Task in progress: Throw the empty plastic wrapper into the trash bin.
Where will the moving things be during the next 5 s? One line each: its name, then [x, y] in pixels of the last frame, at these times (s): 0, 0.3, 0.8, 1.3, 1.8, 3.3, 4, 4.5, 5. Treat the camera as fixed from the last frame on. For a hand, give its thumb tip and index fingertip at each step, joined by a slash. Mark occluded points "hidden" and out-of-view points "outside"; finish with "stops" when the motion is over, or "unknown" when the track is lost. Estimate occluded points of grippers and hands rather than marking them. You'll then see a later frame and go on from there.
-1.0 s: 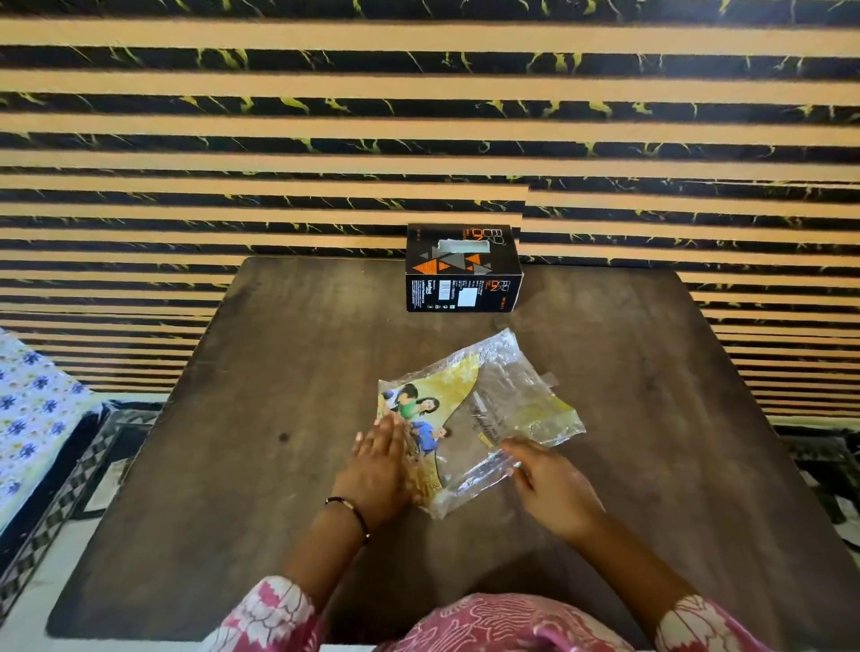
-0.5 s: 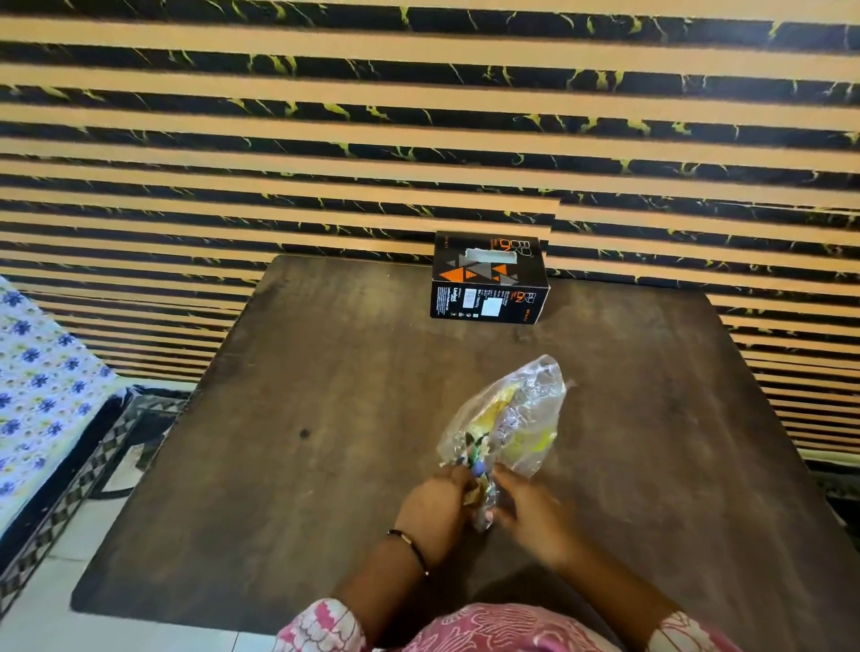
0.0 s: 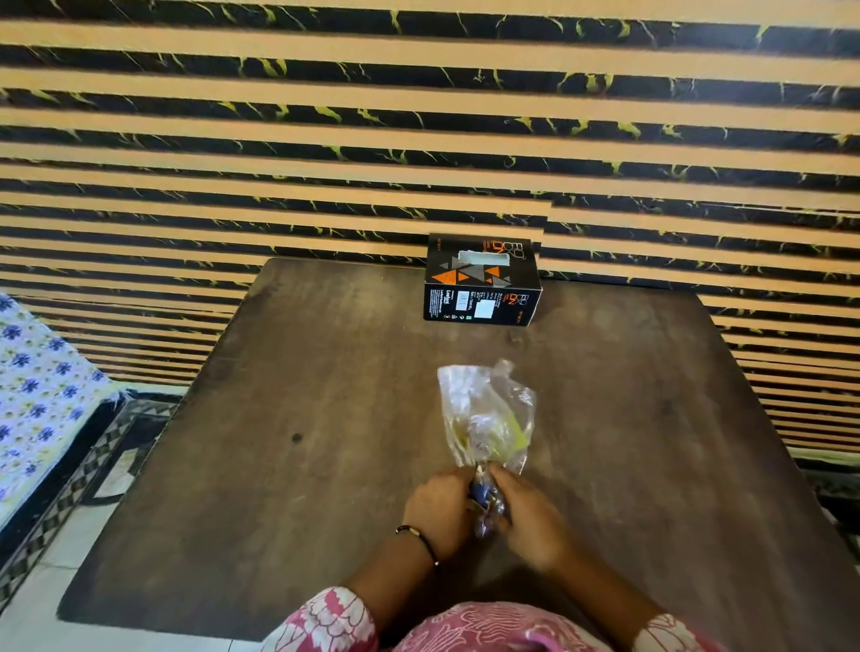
clear printed plastic wrapper: [486, 437] [498, 425] [495, 435] [505, 463] [547, 478] outside outside outside outside
left hand: [479, 500]/[475, 478] [488, 488]/[493, 460] [483, 485]/[492, 462] [511, 487]/[511, 433] [537, 492]/[544, 479] outside outside outside outside
right hand: [488, 512]/[483, 455] [510, 497]/[492, 450] [492, 494]/[513, 425] [523, 499]/[498, 467] [555, 510]/[542, 460] outside outside outside outside

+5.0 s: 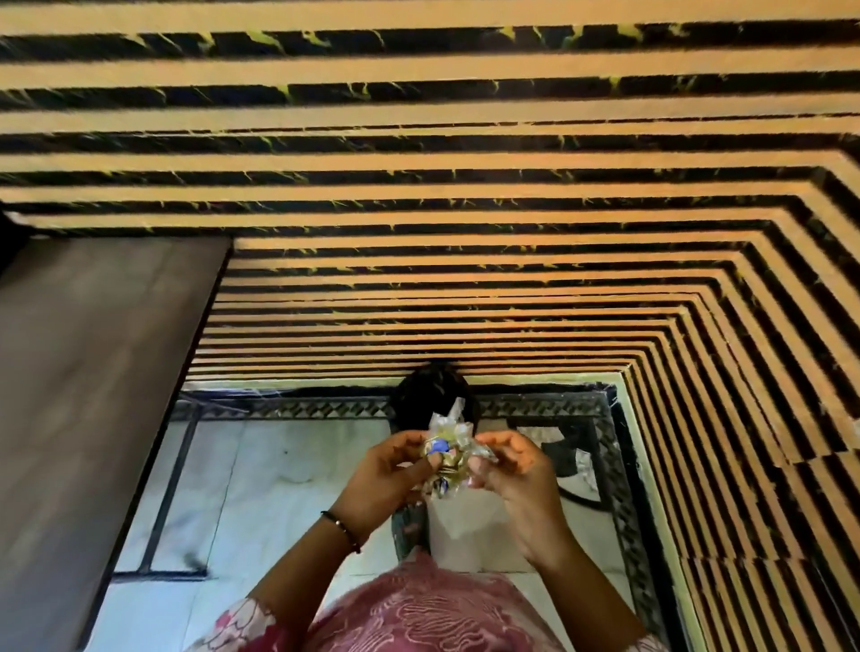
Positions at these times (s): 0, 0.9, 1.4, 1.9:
clear printed plastic wrapper: [451, 452] [446, 410] [442, 428] [420, 402]
left hand: [438, 459]/[441, 444] [410, 441]/[395, 416] [412, 446]/[400, 421] [407, 427]/[395, 412]
right hand: [469, 464]/[474, 446] [453, 409]/[454, 407] [443, 428]/[439, 426] [435, 417]/[428, 418]

